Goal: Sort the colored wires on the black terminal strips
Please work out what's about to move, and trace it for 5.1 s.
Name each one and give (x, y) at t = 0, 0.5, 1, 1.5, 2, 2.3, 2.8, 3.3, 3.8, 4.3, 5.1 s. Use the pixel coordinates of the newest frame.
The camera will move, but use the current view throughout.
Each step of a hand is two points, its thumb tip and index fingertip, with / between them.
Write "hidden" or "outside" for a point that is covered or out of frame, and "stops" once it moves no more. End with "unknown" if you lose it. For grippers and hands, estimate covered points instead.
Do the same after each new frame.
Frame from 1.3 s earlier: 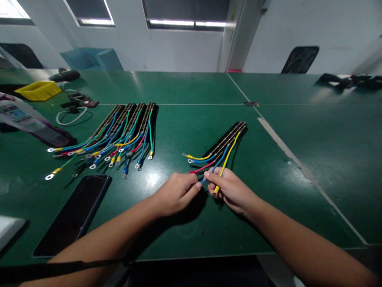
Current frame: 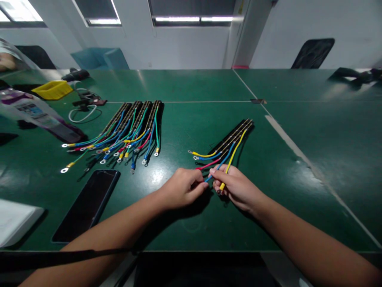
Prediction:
left hand: (207, 186)/(200, 189) (207, 185)/(199, 191) (206, 184)/(199, 191) (207, 182)/(200, 189) (207, 183)/(199, 189) (207, 182)/(200, 189) (207, 179)/(199, 190) (207, 178)/(200, 190) (210, 182)/(201, 189) (208, 184)/(199, 192) (207, 184)/(197, 189)

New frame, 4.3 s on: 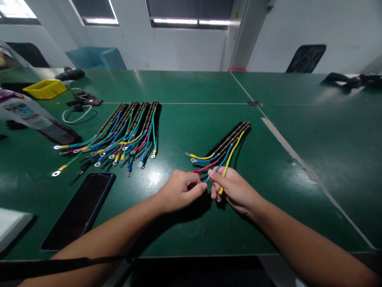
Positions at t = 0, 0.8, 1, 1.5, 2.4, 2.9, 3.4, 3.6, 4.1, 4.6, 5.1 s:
left hand: (206, 186)/(197, 195) (204, 187)/(194, 192) (205, 185)/(195, 193) (204, 187)/(196, 191) (205, 177)/(207, 192) (207, 181)/(201, 193) stops

